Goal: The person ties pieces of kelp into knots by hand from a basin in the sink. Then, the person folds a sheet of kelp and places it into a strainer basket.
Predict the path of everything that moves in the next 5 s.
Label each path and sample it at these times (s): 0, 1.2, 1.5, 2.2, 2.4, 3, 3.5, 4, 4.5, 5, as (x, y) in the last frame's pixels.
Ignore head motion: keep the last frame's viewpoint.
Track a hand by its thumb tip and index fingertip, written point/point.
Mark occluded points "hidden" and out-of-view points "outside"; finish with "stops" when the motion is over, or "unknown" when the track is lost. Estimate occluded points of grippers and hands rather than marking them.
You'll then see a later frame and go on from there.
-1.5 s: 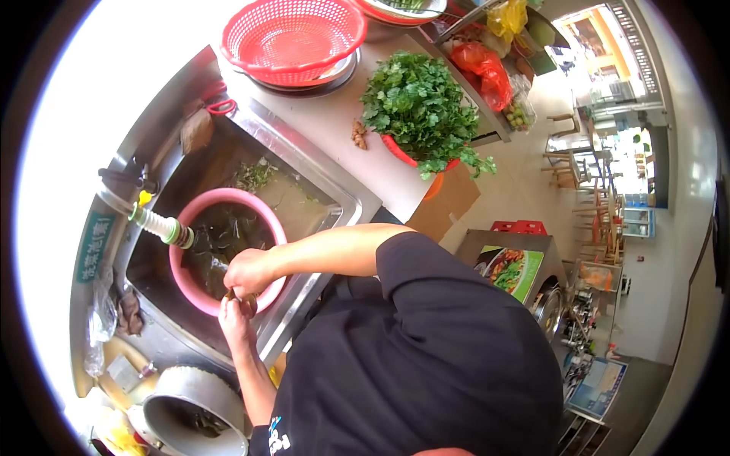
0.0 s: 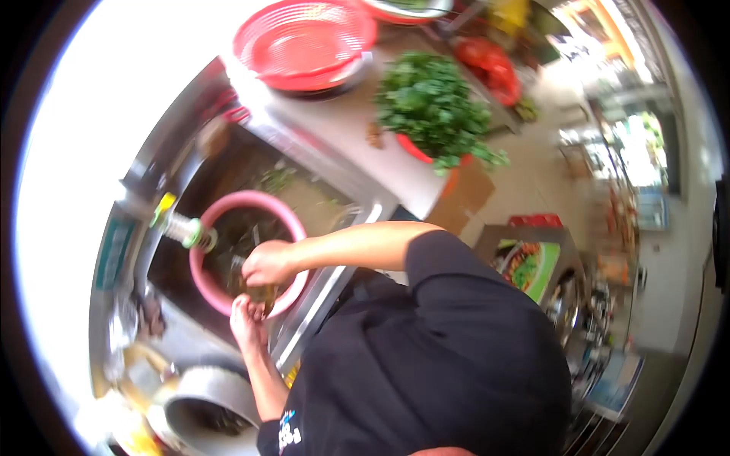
olive-green kelp strip: (259, 296) (254, 260) (253, 253) (244, 253) (233, 278) (236, 291) (238, 303) (246, 311) (252, 298) (253, 287)
left hand: (242, 298)/(246, 297) (200, 318)/(203, 307) (259, 268)/(244, 261) (252, 279)/(230, 260) (244, 283)/(231, 263) (258, 306)/(259, 300) (235, 319)/(244, 314) (234, 303)/(226, 288) (246, 289)/(250, 285) (263, 291)/(264, 290)
right hand: (254, 284)/(251, 281) (229, 305)/(229, 303) (259, 240)/(256, 236) (250, 254)/(245, 250) (227, 272)/(229, 275) (258, 307)/(233, 302) (227, 282)/(236, 281) (256, 293)/(262, 284) (259, 304)/(261, 295) (274, 298)/(258, 293)

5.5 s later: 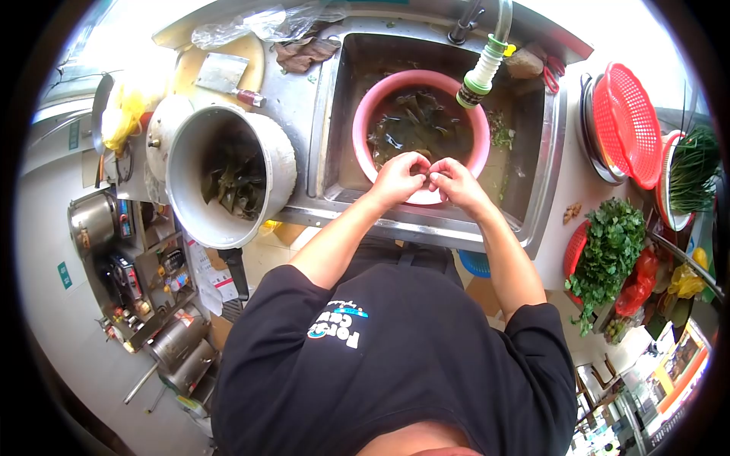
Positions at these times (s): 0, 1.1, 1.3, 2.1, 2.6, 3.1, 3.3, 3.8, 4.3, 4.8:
olive-green kelp strip: (425, 174) (426, 169) (421, 171) (422, 184) (425, 187) (419, 183) (421, 184) (455, 162) (446, 151) (419, 170)
left hand: (426, 178)/(427, 167) (425, 162)/(421, 151) (428, 165)/(422, 158) (418, 179)/(420, 171) (424, 183)/(421, 176) (415, 187)/(420, 171) (418, 183)/(423, 169) (432, 174)/(431, 180) (424, 179)/(421, 186) (419, 185)/(415, 186)
right hand: (431, 175)/(430, 176) (433, 165)/(434, 159) (434, 181)/(434, 162) (434, 180)/(425, 169) (435, 188)/(424, 172) (426, 181)/(420, 174) (433, 179)/(428, 174) (477, 149)/(475, 154) (477, 145)/(477, 143) (426, 181)/(424, 179)

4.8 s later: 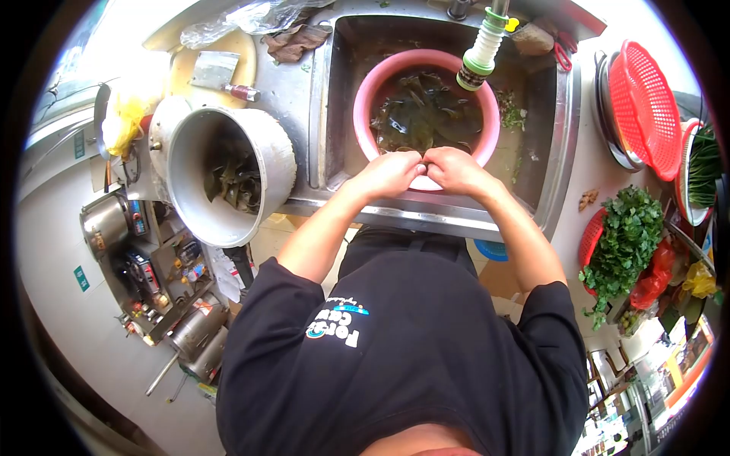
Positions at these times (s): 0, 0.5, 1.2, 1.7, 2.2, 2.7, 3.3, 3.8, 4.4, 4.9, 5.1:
olive-green kelp strip: (422, 157) (428, 164) (405, 150) (387, 141) (399, 129) (419, 117) (467, 115) (471, 127) (426, 114) (418, 133) (432, 137)
left hand: (423, 174)/(419, 174) (422, 156)/(421, 160) (389, 127)/(396, 135) (365, 122)/(374, 116) (367, 96)/(379, 90) (382, 100)/(387, 95) (434, 156)/(419, 140) (424, 137)/(415, 135) (421, 124)/(419, 127) (425, 139)/(424, 117) (419, 164)/(425, 156)
right hand: (430, 169)/(428, 167) (432, 157)/(425, 158) (388, 112)/(379, 110) (386, 134)/(379, 117) (418, 147)/(417, 140) (461, 119)/(459, 115) (486, 120)/(479, 119) (483, 109)/(478, 108) (434, 145)/(438, 102) (431, 142)/(429, 128) (455, 122)/(447, 120)

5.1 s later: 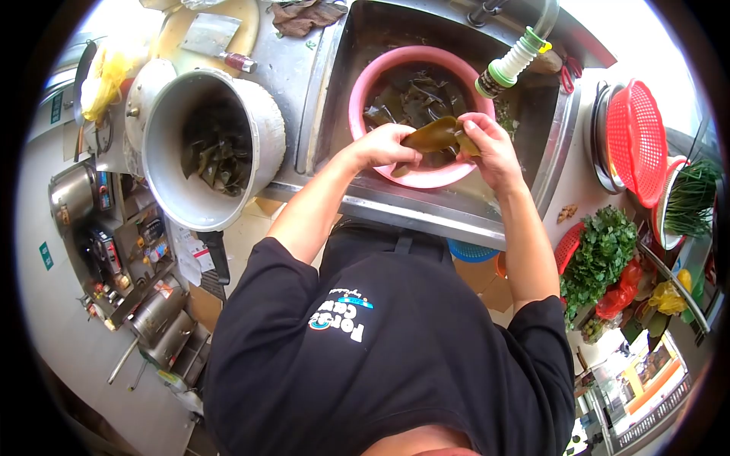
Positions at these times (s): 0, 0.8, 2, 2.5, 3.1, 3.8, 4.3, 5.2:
olive-green kelp strip: (436, 137) (419, 143) (403, 146) (409, 142) (415, 140) (400, 167) (391, 152) (420, 169)
left hand: (417, 162)/(423, 154) (399, 155)/(399, 147) (418, 140)/(422, 139) (411, 139)/(417, 134) (420, 143)/(417, 130) (403, 162)/(405, 148) (393, 158)/(391, 139) (418, 182)/(421, 170)
right hand: (464, 126)/(455, 122) (445, 145)/(437, 136) (403, 175)/(412, 158) (421, 172)/(421, 165) (433, 161)/(427, 146) (421, 169)/(411, 158) (410, 175)/(402, 161) (431, 164)/(424, 158)

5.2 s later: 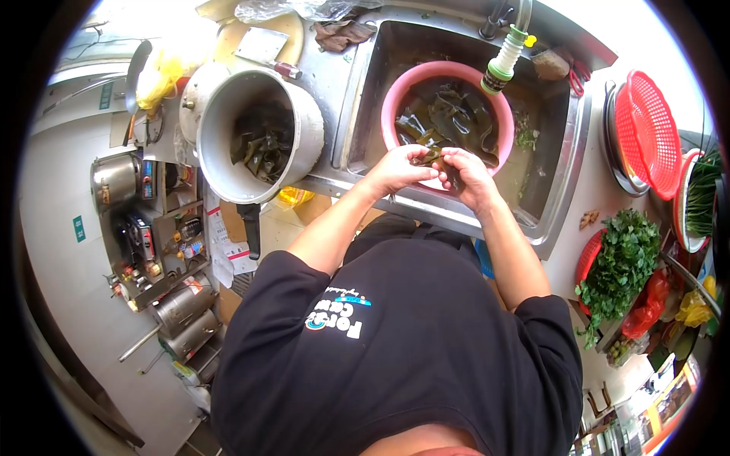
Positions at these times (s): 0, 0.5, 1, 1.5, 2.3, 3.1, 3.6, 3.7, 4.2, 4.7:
olive-green kelp strip: (439, 162) (448, 159) (439, 162) (424, 165) (427, 173) (388, 142) (278, 158) hidden hidden hidden
wide brown-green kelp piece: hidden hidden hidden hidden hidden hidden (469, 134) (461, 132) (451, 157) (435, 165)
left hand: (435, 169)/(438, 160) (437, 157)/(439, 151) (433, 154)/(435, 147) (432, 154)/(427, 148) (433, 163)/(440, 158) (373, 147)/(379, 133) (255, 136)/(249, 123) (339, 131)/(340, 120) (448, 147)/(454, 149) (427, 159)/(428, 155)
right hand: (448, 155)/(441, 151) (473, 141)/(452, 147) (447, 159)/(442, 156) (442, 171)/(434, 165) (449, 163)/(444, 154) (451, 146)/(447, 141) (467, 134)/(470, 131) (459, 142)/(459, 136) (466, 181)/(470, 158) (463, 169)/(452, 157)

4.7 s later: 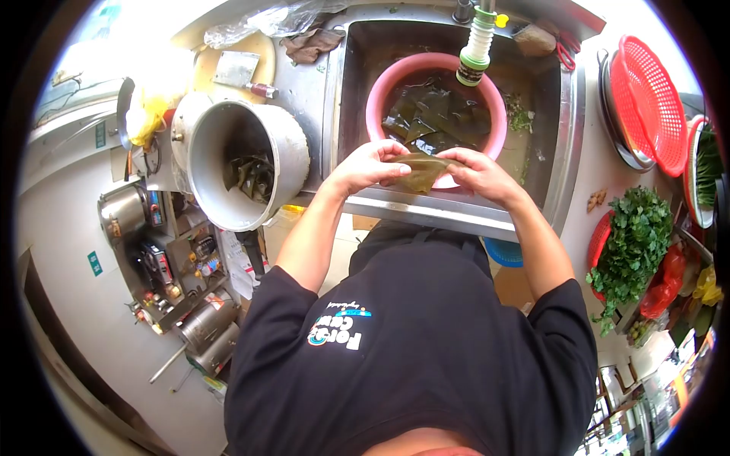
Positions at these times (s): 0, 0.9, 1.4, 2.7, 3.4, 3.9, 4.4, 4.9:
wide brown-green kelp piece: (419, 171) (419, 162) (400, 150) (417, 153) (432, 161) (431, 160) (421, 150) (440, 165)
left hand: (409, 167)/(411, 161) (409, 170)/(413, 170) (401, 129)/(414, 141) (421, 148)/(418, 136) (434, 161)/(438, 155) (434, 154)/(435, 152) (426, 144)/(419, 143) (430, 167)/(430, 152)
right hand: (448, 172)/(437, 159) (453, 143)/(440, 133) (408, 173)/(421, 166) (430, 163)/(431, 157) (444, 161)/(437, 154) (450, 147)/(449, 139) (443, 152)/(438, 146) (455, 135)/(455, 134)

